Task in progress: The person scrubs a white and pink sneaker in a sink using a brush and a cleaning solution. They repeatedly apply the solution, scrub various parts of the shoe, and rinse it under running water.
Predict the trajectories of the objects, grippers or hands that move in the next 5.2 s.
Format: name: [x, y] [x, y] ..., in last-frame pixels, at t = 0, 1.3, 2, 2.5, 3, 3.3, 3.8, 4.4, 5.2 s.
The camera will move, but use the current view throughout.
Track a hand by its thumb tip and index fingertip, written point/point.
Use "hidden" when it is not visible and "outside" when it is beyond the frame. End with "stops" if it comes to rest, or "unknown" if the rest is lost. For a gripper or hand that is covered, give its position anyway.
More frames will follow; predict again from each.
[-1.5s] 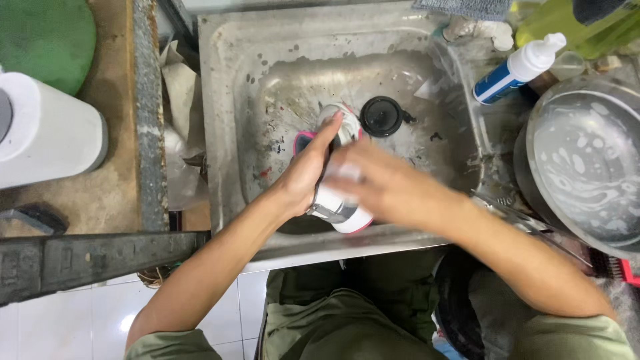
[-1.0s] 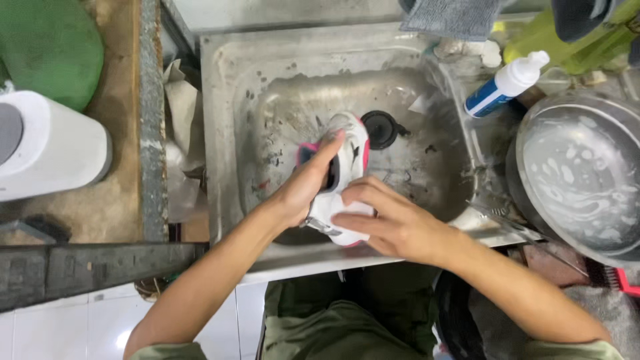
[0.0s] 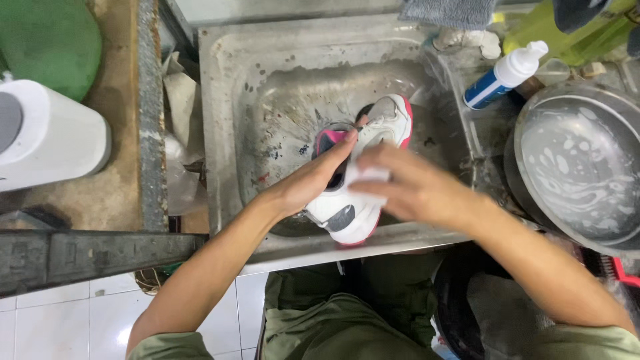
white and pink sneaker: [360, 172] [362, 181] [363, 172] [361, 175] [352, 164] [342, 165] [338, 170] [358, 178] [363, 175]
white sponge: [368, 178] [383, 144] [373, 151] [371, 156] [339, 214] [323, 225] [337, 187] [379, 142] [381, 145]
left hand: [354, 137]/[373, 128] [351, 150]/[362, 134] [346, 141]/[356, 125] [346, 140]/[357, 133] [335, 125]/[348, 125] [344, 111]/[367, 138] [336, 125]/[374, 163] [346, 136]/[364, 126] [349, 135]/[363, 123]
right hand: [375, 201]/[351, 192] [378, 161]/[365, 147] [372, 168]/[360, 151] [374, 172]/[356, 163] [347, 223]/[323, 220] [331, 232]/[313, 228] [353, 201]/[330, 191] [379, 165]/[358, 151] [379, 162]/[365, 150]

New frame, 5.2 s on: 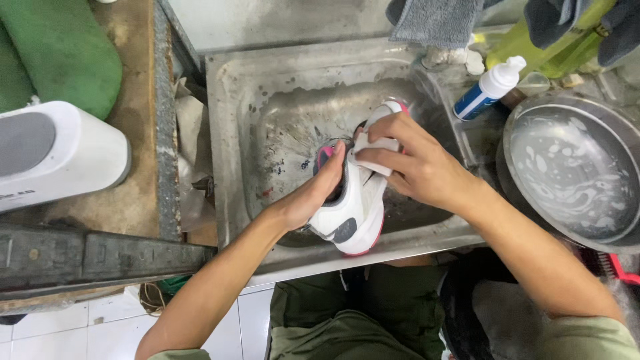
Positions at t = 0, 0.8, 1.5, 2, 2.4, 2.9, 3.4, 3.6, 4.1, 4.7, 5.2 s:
white and pink sneaker: [360, 185] [360, 190] [383, 177] [435, 189] [380, 161] [310, 104] [320, 86] [342, 101] [362, 119] [293, 109] [294, 111]
white sponge: [374, 153] [369, 165] [542, 258] outside outside [625, 335] [608, 329] stops
grey microfiber cloth: [435, 22] [435, 22] [435, 22] [435, 22] [435, 22] [532, 43] [379, 135] [375, 92] [388, 98] [395, 258] outside
left hand: [345, 148]/[357, 139] [346, 145]/[357, 138] [347, 135]/[361, 132] [400, 162]/[413, 135] [326, 145]/[347, 113] [252, 96]/[257, 63] [336, 141]/[303, 81] [365, 184]/[339, 125] [386, 218]/[357, 106] [189, 139]/[242, 51] [200, 114]/[243, 57]
right hand: [374, 172]/[360, 162] [371, 186]/[358, 176] [522, 270]/[529, 254] [606, 347]/outside [521, 7]/outside [540, 109]/[605, 41] [358, 174]/[387, 147] [367, 127]/[384, 74] [374, 104]/[392, 62] [385, 227]/[362, 211] outside

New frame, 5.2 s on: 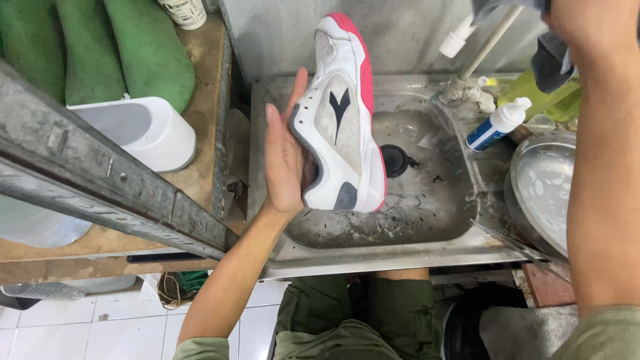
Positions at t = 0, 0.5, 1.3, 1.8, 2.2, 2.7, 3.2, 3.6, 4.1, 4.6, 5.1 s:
white and pink sneaker: [340, 120] [355, 130] [383, 142] [388, 153] [391, 160] [406, 186] [412, 186] [399, 185] [394, 184] [382, 184] [371, 184]
grey microfiber cloth: [510, 10] [515, 33] [541, 34] [536, 44] [490, 58] stops
white and blue foam cleaner bottle: [497, 125] [497, 125] [497, 125] [497, 125] [497, 125] [497, 125] [536, 109] [518, 184] [431, 195] [415, 188] [393, 193]
left hand: [270, 113]/[304, 76] [303, 110]/[325, 82] [336, 119]/[370, 96] [364, 131]/[383, 110] [360, 136]/[388, 119] [385, 181]/[412, 161] [398, 207]/[411, 178] [382, 201]/[397, 176] [380, 197]/[396, 176] [369, 186]/[386, 167] [360, 176]/[376, 159]
right hand: [522, 1]/[527, 9] [546, 26]/[548, 24] [537, 55]/[611, 24] [560, 32]/[549, 26] [524, 93]/[526, 74] [495, 141]/[523, 115] [525, 117]/[549, 101] [494, 204]/[523, 132] [424, 221]/[421, 174] [413, 208]/[402, 165] [393, 214]/[376, 174]

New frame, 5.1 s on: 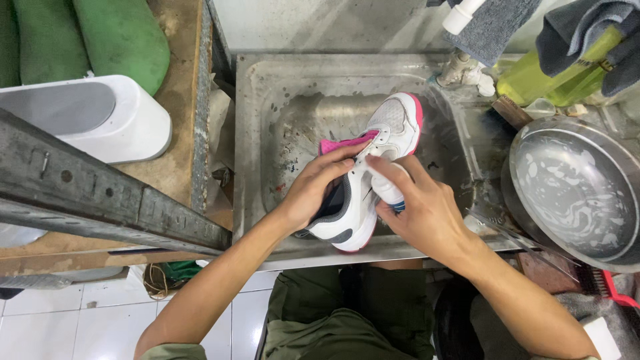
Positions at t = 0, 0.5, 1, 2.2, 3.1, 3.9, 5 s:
white and pink sneaker: [364, 172] [361, 171] [364, 174] [444, 208] [454, 218] [432, 181] [428, 187]
white sponge: [602, 336] [602, 336] [602, 336] [602, 336] [567, 256] [460, 201] [453, 188]
white and blue foam cleaner bottle: [387, 182] [381, 202] [407, 180] [506, 122] stops
left hand: [352, 165]/[369, 145] [345, 161]/[364, 142] [349, 160]/[365, 142] [443, 200]/[452, 195] [453, 225]/[466, 206] [434, 253]/[438, 185] [418, 166]/[424, 178]
right hand: [386, 204]/[369, 163] [378, 218]/[359, 187] [391, 195]/[409, 145] [611, 328]/[633, 320] [554, 276]/[562, 236] [451, 202]/[454, 190] [461, 188]/[444, 182]

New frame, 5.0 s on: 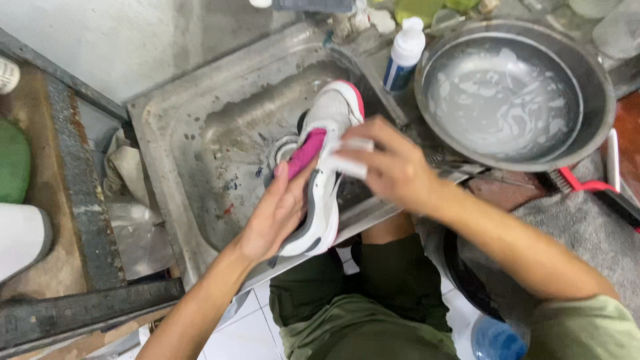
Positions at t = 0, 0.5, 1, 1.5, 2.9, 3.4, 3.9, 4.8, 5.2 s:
white and pink sneaker: [320, 168] [322, 163] [316, 168] [315, 169] [314, 166] [312, 163] [308, 161] [319, 157] [306, 162]
white sponge: [350, 157] [327, 206] [321, 230] [323, 234] [351, 154] [368, 137] [358, 151] [368, 137] [367, 146]
left hand: [280, 160]/[327, 155] [273, 152]/[334, 144] [268, 146]/[332, 144] [270, 140]/[331, 140] [311, 171]/[327, 148] [292, 174]/[317, 153] [291, 170]/[319, 147] [338, 208]/[344, 160] [314, 204]/[326, 162]
right hand: [358, 153]/[340, 154] [336, 212]/[318, 205] [331, 230]/[315, 230] [334, 241]/[320, 237] [345, 153]/[346, 145] [358, 142]/[360, 138] [351, 157]/[364, 158] [380, 151]/[358, 135] [365, 151]/[358, 144]

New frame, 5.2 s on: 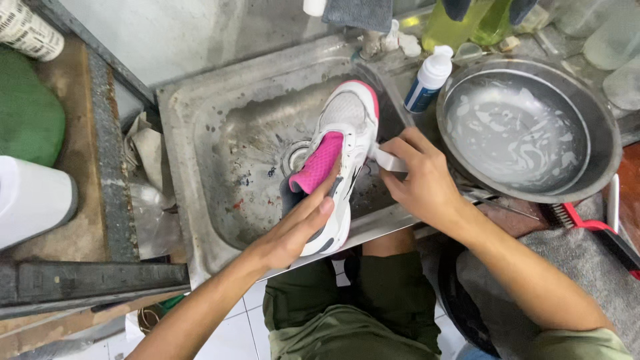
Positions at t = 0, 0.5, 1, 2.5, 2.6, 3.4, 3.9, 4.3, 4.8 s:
white and pink sneaker: [333, 165] [337, 167] [336, 163] [352, 160] [351, 159] [339, 159] [336, 158] [337, 159] [344, 158]
white sponge: [388, 158] [402, 130] [403, 131] [387, 158] [391, 154] [395, 152] [390, 149] [397, 138] [404, 144]
left hand: [340, 204]/[349, 168] [343, 211]/[352, 172] [348, 208]/[358, 166] [381, 241]/[369, 164] [378, 246]/[368, 167] [350, 233]/[350, 172] [341, 229]/[346, 171] [346, 241]/[348, 176] [361, 246]/[356, 174]
right hand: [385, 163]/[380, 155] [389, 148]/[391, 145] [390, 147]/[390, 146] [398, 164]/[377, 151] [403, 163]/[383, 148] [392, 156]/[384, 144] [387, 155]/[382, 143] [393, 150]/[386, 147] [391, 150]/[389, 145]

